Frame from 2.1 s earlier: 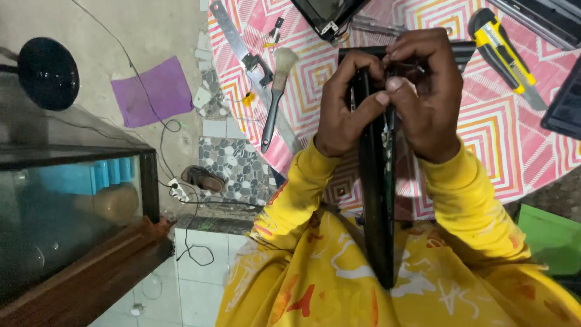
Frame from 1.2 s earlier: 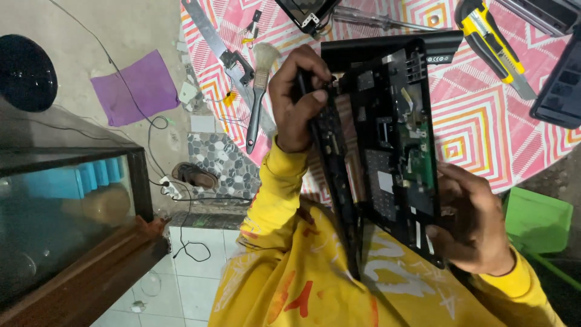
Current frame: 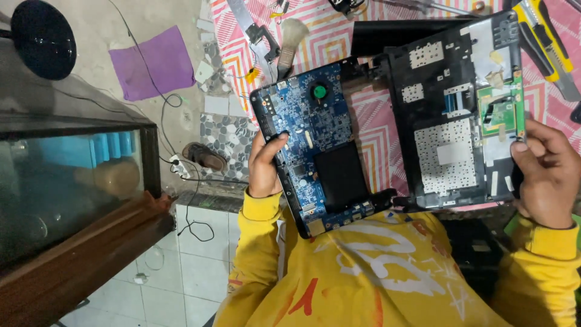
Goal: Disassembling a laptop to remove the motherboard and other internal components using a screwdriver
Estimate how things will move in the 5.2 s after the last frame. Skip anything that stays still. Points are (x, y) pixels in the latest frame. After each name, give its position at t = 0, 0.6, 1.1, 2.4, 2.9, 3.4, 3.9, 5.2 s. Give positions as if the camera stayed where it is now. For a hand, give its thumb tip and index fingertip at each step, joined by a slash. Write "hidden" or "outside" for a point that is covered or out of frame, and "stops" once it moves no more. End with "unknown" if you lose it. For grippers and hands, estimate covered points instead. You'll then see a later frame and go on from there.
black laptop bottom case: (318, 150) (306, 132) (339, 129) (340, 133) (339, 129) (333, 119) (331, 112) (376, 139)
laptop top case with keyboard plate: (454, 116) (447, 116) (431, 124) (419, 129) (421, 129) (431, 113) (434, 111) (412, 121)
blue motherboard with fan: (309, 123) (296, 109) (346, 99) (340, 105) (339, 100) (334, 94) (331, 89) (384, 112)
small blue port board: (338, 218) (328, 211) (341, 205) (337, 201) (338, 201) (340, 195) (338, 196) (352, 209)
left hand: (281, 142)/(280, 124) (261, 133)/(258, 109) (304, 116)/(308, 89) (302, 107)/(287, 71) (306, 106)/(286, 71) (290, 103)/(274, 67) (285, 102)/(270, 64) (356, 119)/(353, 84)
right hand: (517, 149)/(526, 123) (501, 155)/(511, 132) (474, 148)/(485, 131) (473, 146)/(480, 153) (481, 133)/(481, 153) (487, 117)/(491, 140) (488, 201)/(499, 183) (463, 181)/(458, 171)

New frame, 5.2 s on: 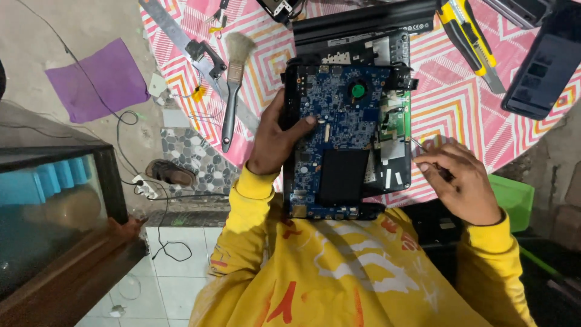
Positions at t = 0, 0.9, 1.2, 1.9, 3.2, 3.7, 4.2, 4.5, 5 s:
black laptop bottom case: (334, 141) (316, 149) (328, 149) (315, 150) (315, 150) (315, 150) (316, 140) (311, 141) (308, 144)
laptop top case with keyboard plate: (368, 118) (340, 125) (349, 127) (338, 142) stops
blue motherboard with fan: (339, 114) (313, 119) (331, 118) (308, 118) (308, 118) (308, 118) (307, 120) (309, 119) (305, 122)
small blue port board: (322, 211) (321, 216) (320, 217) (315, 214) (315, 214) (315, 214) (319, 213) (301, 218) (298, 217)
paintbrush with dark handle: (232, 89) (232, 89) (232, 89) (224, 92) (227, 82) (326, 157) (373, 136) (365, 170) (407, 191)
blue-handled screwdriver: (418, 143) (399, 98) (405, 92) (385, 95) (371, 111) stops
left hand: (314, 121)/(307, 86) (292, 123)/(280, 109) (306, 118)/(275, 103) (234, 112)/(232, 110) (235, 75)/(208, 54) (269, 146)/(266, 139) (283, 161)/(267, 143) (277, 158)/(251, 137) (269, 145)/(257, 132)
right hand: (422, 170)/(417, 161) (441, 147)/(446, 147) (432, 135)/(436, 134) (424, 133)/(430, 129) (448, 128)/(449, 126) (360, 184)/(362, 137) (390, 161)/(378, 139) (377, 184)/(375, 169) (456, 194)/(443, 193)

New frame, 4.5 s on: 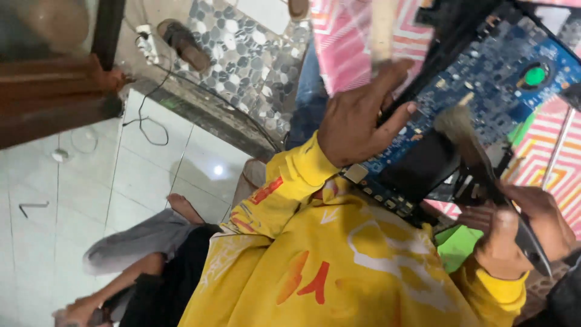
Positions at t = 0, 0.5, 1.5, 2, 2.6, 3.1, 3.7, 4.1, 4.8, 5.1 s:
black laptop bottom case: (458, 114) (469, 116) (476, 123) stops
blue motherboard with fan: (486, 86) (495, 87) (500, 92) (503, 91) (504, 91) (505, 93) (501, 94) stops
small blue port board: (377, 189) (392, 189) (411, 192) (382, 197) (388, 200) (390, 201) (386, 199) (385, 198) (391, 198) (392, 197)
paintbrush with dark handle: (488, 182) (489, 222) (473, 238) (445, 237) (466, 242) (460, 245) (428, 238) stops
left hand: (409, 109)/(406, 62) (433, 88)/(443, 61) (439, 89)/(447, 70) (423, 83)/(449, 65) (428, 85)/(450, 67) (453, 97)/(456, 67) (450, 97)/(450, 71) (451, 97)/(448, 73) (456, 100)/(452, 77) (456, 99)/(450, 77)
right hand: (502, 207)/(506, 189) (558, 259)/(528, 246) (434, 234)/(451, 211) (424, 234)/(439, 206) (427, 229)/(444, 207) (429, 230)/(444, 208) (410, 226)/(415, 196) (423, 238)/(419, 203) (438, 237)/(421, 203) (438, 237)/(422, 202)

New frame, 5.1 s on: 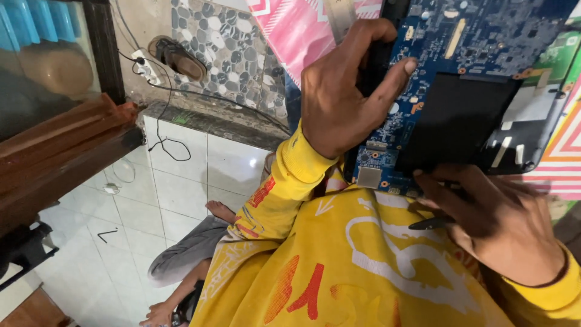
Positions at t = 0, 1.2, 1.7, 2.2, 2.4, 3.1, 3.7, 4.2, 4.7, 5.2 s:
black laptop bottom case: (457, 79) (455, 77) (493, 64) (479, 62) (476, 58) (485, 54) (488, 54) (493, 63) (525, 63) (529, 67)
blue motherboard with fan: (474, 35) (474, 29) (499, 14) (492, 9) (491, 6) outside (497, 3) (497, 8) (507, 21) (560, 39)
small blue port board: (389, 179) (387, 193) outside outside outside stops
paintbrush with dark handle: (433, 223) (443, 233) outside outside outside outside stops
left hand: (412, 57)/(390, 37) (405, 59)/(388, 35) (412, 61)/(396, 36) (408, 56)/(391, 30) (385, 61)/(389, 33) (399, 67)/(396, 22) (387, 91)/(407, 16) (393, 86)/(408, 15) (409, 65)/(403, 10) (408, 83)/(408, 29)
right hand: (452, 213)/(423, 178) (429, 220)/(422, 191) outside outside outside (500, 128)/(534, 99) (517, 116)/(540, 92) (534, 99)/outside (558, 77)/outside outside

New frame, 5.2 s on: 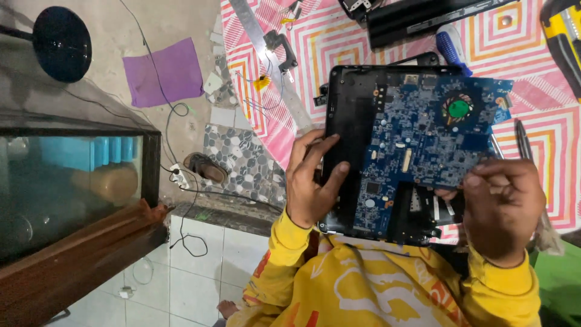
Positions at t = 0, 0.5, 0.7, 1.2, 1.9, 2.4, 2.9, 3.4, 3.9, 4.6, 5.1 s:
blue motherboard with fan: (431, 136) (415, 144) (417, 147) (413, 152) (461, 214) (446, 201) (460, 205) (465, 204) (424, 192) (404, 170) (426, 163)
left hand: (345, 166)/(337, 138) (355, 184)/(363, 166) (359, 187)/(366, 170) (362, 195)/(368, 178) (379, 250)/(416, 217) (402, 255)/(429, 215) (414, 258)/(424, 215) (401, 249)/(389, 179) (380, 210)/(372, 149) (365, 192)/(359, 157) (380, 206)/(382, 172)
right hand: (472, 177)/(484, 172) (450, 192)/(480, 169) (454, 191)/(479, 154) (453, 204)/(467, 161) (465, 241)/(487, 180) (447, 265)/(525, 163) (456, 263)/(513, 191) (477, 255)/(523, 168) (465, 231)/(486, 155) (438, 213)/(438, 175) (450, 202)/(463, 172)

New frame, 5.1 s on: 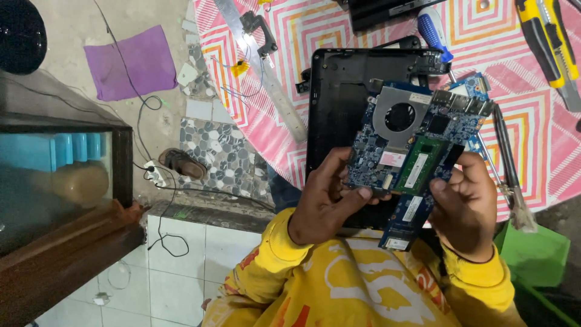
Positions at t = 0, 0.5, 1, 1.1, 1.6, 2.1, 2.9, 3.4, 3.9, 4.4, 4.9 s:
blue motherboard with fan: (410, 148) (383, 165) (385, 168) (387, 168) (386, 173) (381, 177) (381, 174) (450, 171) (390, 158) (377, 151) (373, 98)
left hand: (367, 192)/(368, 158) (370, 203)/(371, 193) (379, 209)/(378, 194) (380, 210)/(378, 198) (386, 213)/(387, 207) (386, 222)/(379, 210) (382, 221)/(378, 190) (391, 209)/(361, 146) (358, 185)/(361, 151) (351, 174)/(341, 128) (329, 160)/(309, 124)
right hand: (433, 186)/(446, 156) (411, 202)/(425, 147) (401, 204)/(421, 143) (402, 202)/(423, 145) (405, 205)/(423, 164) (401, 211)/(413, 169) (403, 211)/(416, 170) (485, 243)/(498, 189) (378, 251)/(382, 219) (421, 180)/(429, 149) (417, 119)/(419, 93)

